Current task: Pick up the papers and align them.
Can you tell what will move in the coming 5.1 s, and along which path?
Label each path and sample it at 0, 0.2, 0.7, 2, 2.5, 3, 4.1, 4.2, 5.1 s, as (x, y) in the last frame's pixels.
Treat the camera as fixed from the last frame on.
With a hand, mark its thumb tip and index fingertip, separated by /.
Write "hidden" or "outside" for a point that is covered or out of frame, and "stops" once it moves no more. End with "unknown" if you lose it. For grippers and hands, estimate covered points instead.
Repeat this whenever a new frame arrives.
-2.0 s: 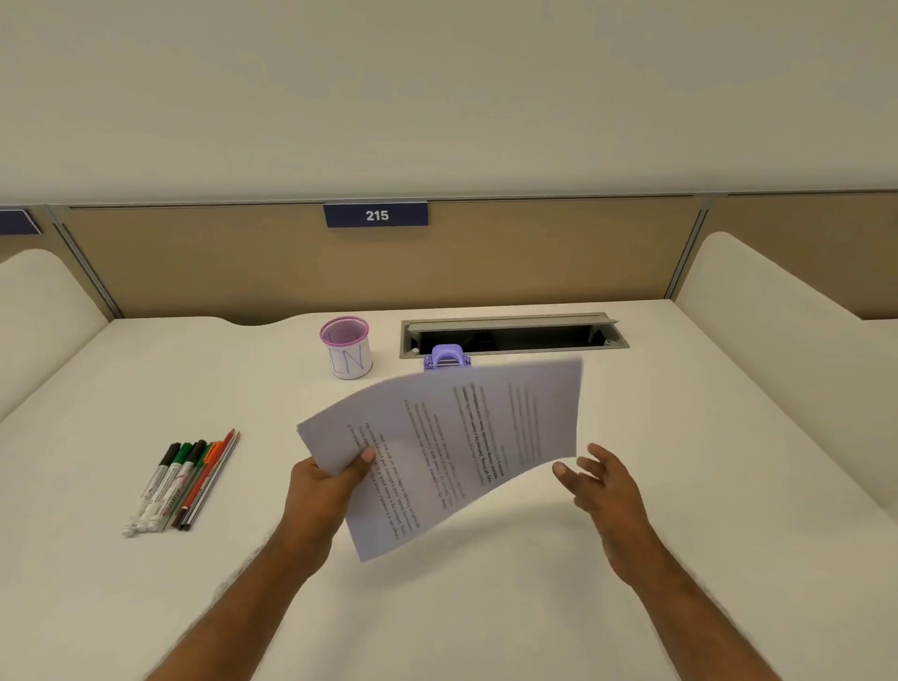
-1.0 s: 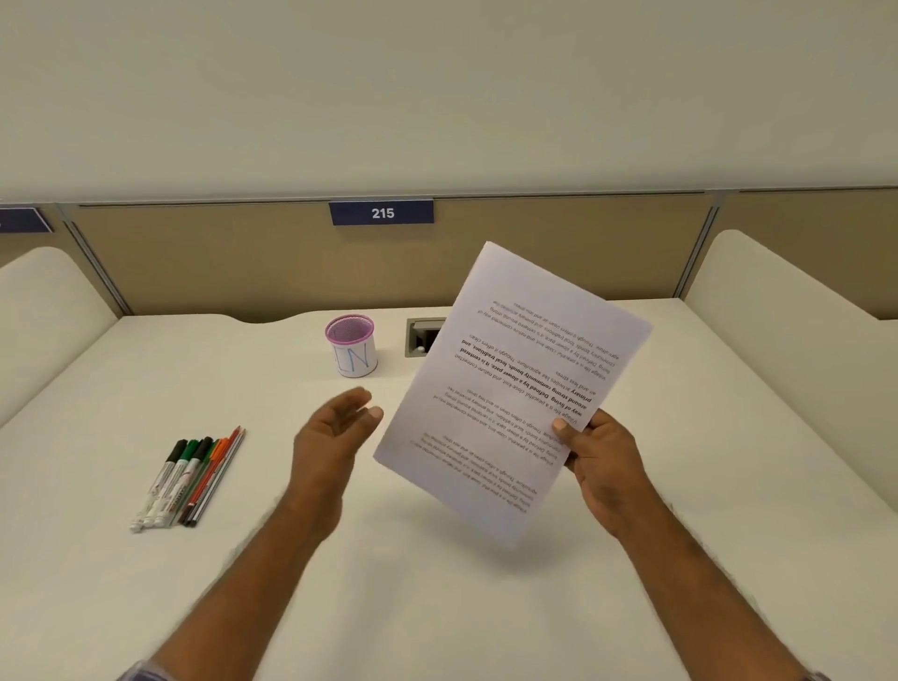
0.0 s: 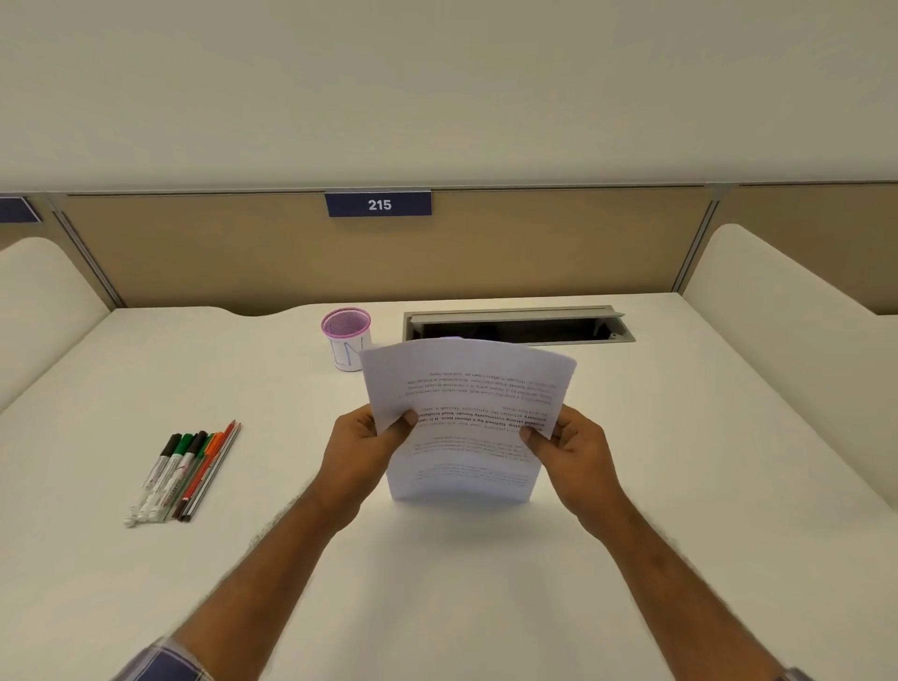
stack of printed papers: (467, 420) (470, 414) (470, 426) (464, 436) (466, 440) (411, 377) (473, 409) (473, 419) (482, 456)
left hand: (413, 407)/(424, 400) (410, 405)/(426, 402) (412, 435)/(424, 425) (405, 471)/(422, 466) (410, 474)/(430, 468) (392, 441)/(401, 422) (334, 415)/(342, 397) (328, 410)/(339, 396) (404, 467)/(408, 461)
right hand: (522, 423)/(516, 407) (525, 421)/(513, 405) (522, 433)/(511, 422) (514, 484)/(500, 476) (520, 492)/(507, 482) (529, 457)/(551, 431) (562, 445)/(553, 423) (568, 441)/(557, 420) (565, 465)/(564, 451)

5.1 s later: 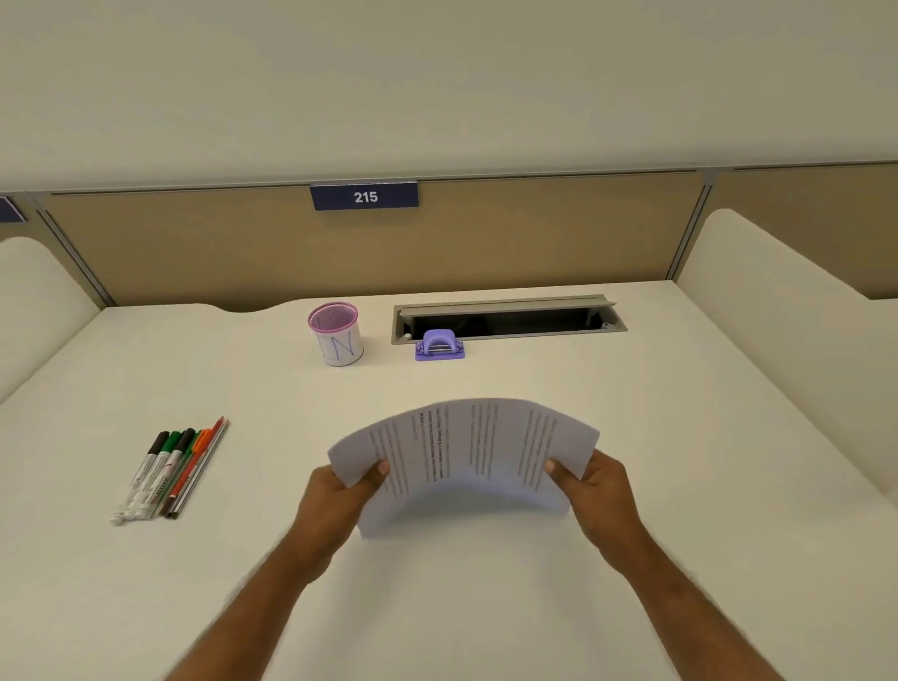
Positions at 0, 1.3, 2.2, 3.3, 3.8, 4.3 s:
stack of printed papers: (463, 449) (471, 449) (443, 409) (478, 470) (503, 465) (536, 457)
left hand: (384, 461)/(390, 455) (397, 487)/(397, 474) (388, 457)/(385, 437) (406, 453)/(424, 448) (437, 452)/(452, 449) (452, 417)/(446, 416)
right hand: (547, 457)/(546, 443) (547, 469)/(550, 454) (538, 448)/(544, 436) (521, 468)/(515, 443) (558, 459)/(547, 452) (582, 453)/(573, 451)

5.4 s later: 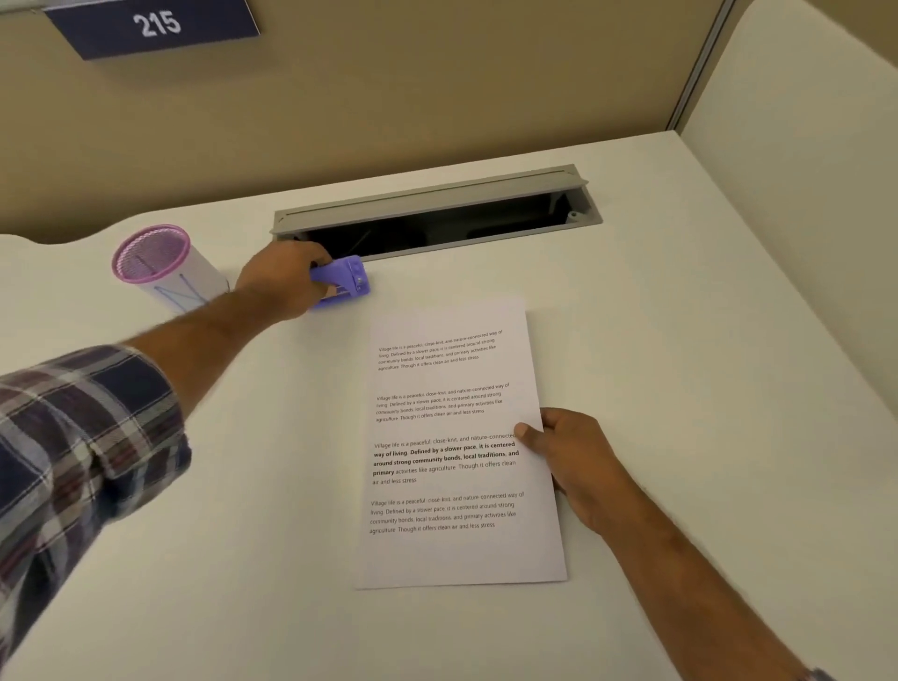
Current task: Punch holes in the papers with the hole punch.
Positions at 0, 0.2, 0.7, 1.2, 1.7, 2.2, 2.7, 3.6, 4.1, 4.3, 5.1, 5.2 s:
stack of printed papers: (455, 438) (455, 436) (455, 449) (462, 478) (447, 492) (463, 491) (435, 496) (428, 497) stops
purple hole punch: (338, 281) (321, 323) (307, 510) (305, 529) (306, 521) (313, 524) (311, 526) (318, 521) (320, 517) (320, 518) (334, 512) (334, 513)
left hand: (326, 287)/(323, 269) (319, 322)/(305, 321) (299, 493)/(302, 503) (299, 508)/(298, 528) (301, 503)/(302, 520) (298, 487)/(303, 506) (304, 508)/(293, 515) (304, 509)/(304, 511) (301, 503)/(298, 503) (280, 442)/(278, 449) (300, 424)/(303, 424) (299, 428)/(302, 427)
right hand: (515, 428)/(507, 419) (515, 428)/(505, 418) (517, 438)/(506, 432) (524, 465)/(513, 459) (512, 484)/(499, 476) (525, 484)/(515, 473) (494, 480)/(486, 471) (486, 487)/(478, 475) (484, 488)/(475, 478) stops

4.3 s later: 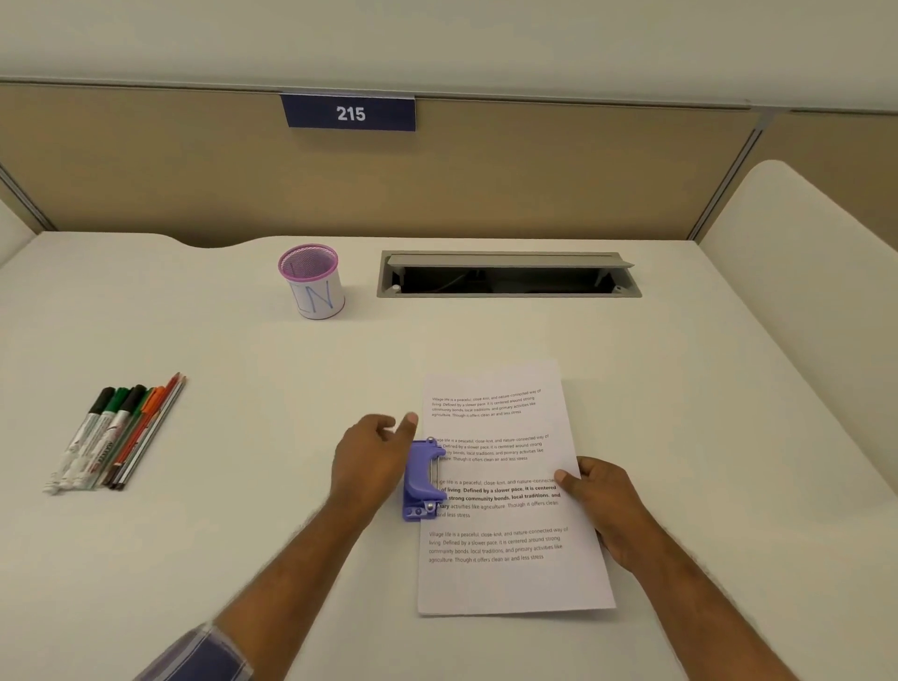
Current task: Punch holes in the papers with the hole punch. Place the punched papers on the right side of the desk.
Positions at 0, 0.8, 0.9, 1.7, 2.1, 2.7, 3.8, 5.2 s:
stack of printed papers: (502, 482) (506, 481) (505, 481) (502, 482) (503, 478) (516, 483) (563, 457) (616, 417)
left hand: (407, 410)/(391, 423) (409, 407)/(404, 410) (406, 410)/(403, 413) (404, 413)/(401, 418) (425, 392)/(415, 413) (416, 463)/(415, 472) (476, 417)/(479, 416) (535, 447)/(547, 435)
right hand: (556, 474)/(547, 468) (555, 473)/(545, 466) (555, 473)/(546, 466) (554, 472)/(546, 466) (556, 474)/(546, 465) (567, 481)/(559, 474) (629, 455)/(615, 439) (677, 451)/(674, 443)

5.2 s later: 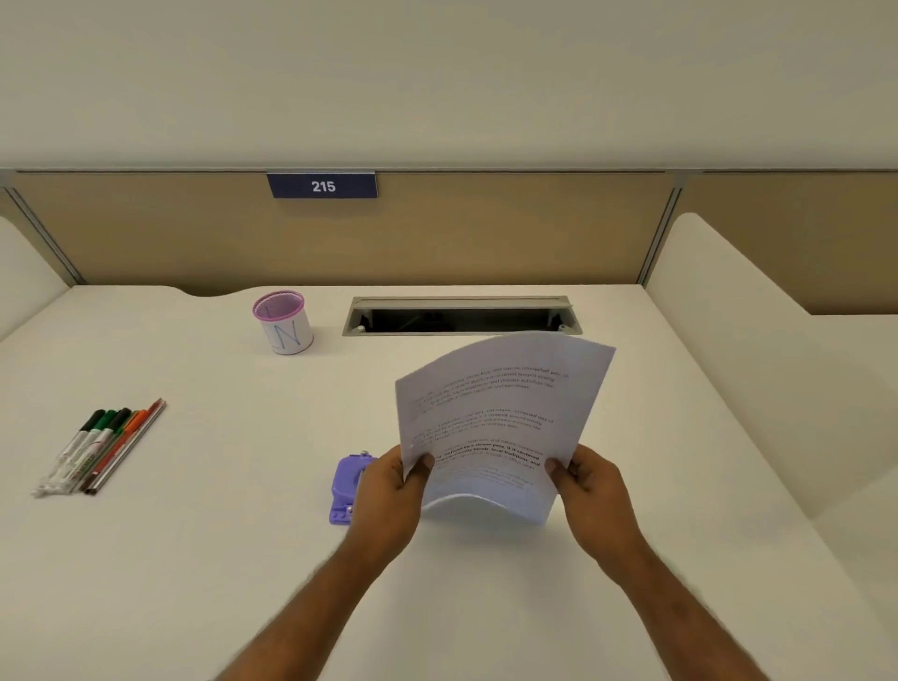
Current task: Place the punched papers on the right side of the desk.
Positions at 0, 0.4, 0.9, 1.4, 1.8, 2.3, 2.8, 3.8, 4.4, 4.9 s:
stack of printed papers: (494, 425) (488, 423) (485, 431) (436, 368) (434, 385) (476, 408) (469, 435) (484, 429) (515, 453) (503, 416)
left hand: (424, 451)/(439, 443) (418, 472)/(437, 461) (415, 484)/(431, 471) (404, 446)/(414, 432) (429, 464)/(431, 441) (330, 415)/(323, 400) (344, 420)/(356, 415) (388, 487)/(402, 480) (384, 419)/(346, 383) (476, 483)/(473, 467)
right hand: (549, 457)/(534, 445) (546, 467)/(531, 450) (543, 484)/(525, 466) (540, 471)/(559, 450) (528, 461)/(518, 448) (573, 456)/(563, 441) (579, 450)/(568, 435) (570, 484)/(562, 478) (569, 486)/(559, 482) (533, 500)/(528, 484)

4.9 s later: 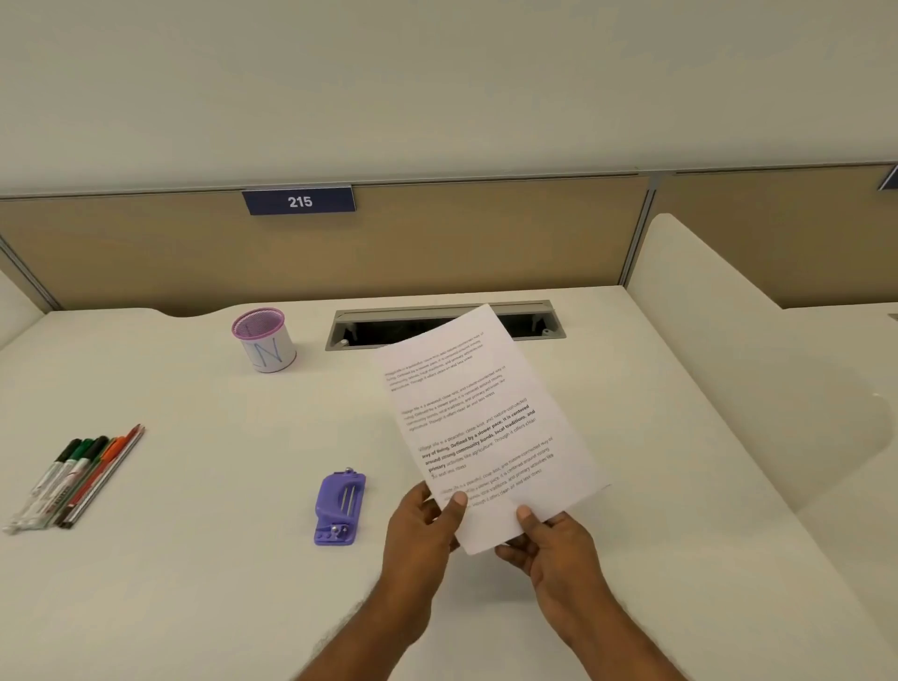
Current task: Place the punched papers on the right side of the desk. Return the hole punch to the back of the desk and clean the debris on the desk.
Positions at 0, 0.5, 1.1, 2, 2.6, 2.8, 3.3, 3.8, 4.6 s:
stack of printed papers: (485, 425) (477, 414) (578, 383) (630, 391) stops
left hand: (460, 496)/(457, 480) (449, 495)/(448, 475) (545, 442)/(551, 427) (595, 422)/(582, 414) (602, 437)/(592, 423) (613, 436)/(592, 426) (527, 444)/(508, 423) (344, 459)/(327, 428) (307, 475)/(291, 438)
right hand: (518, 509)/(513, 493) (562, 482)/(556, 467) (664, 455)/(661, 453) (702, 430)/(703, 429) (709, 444)/(707, 437) (705, 441)/(728, 439) (642, 460)/(666, 437) (468, 482)/(482, 439) (319, 543)/(332, 469)

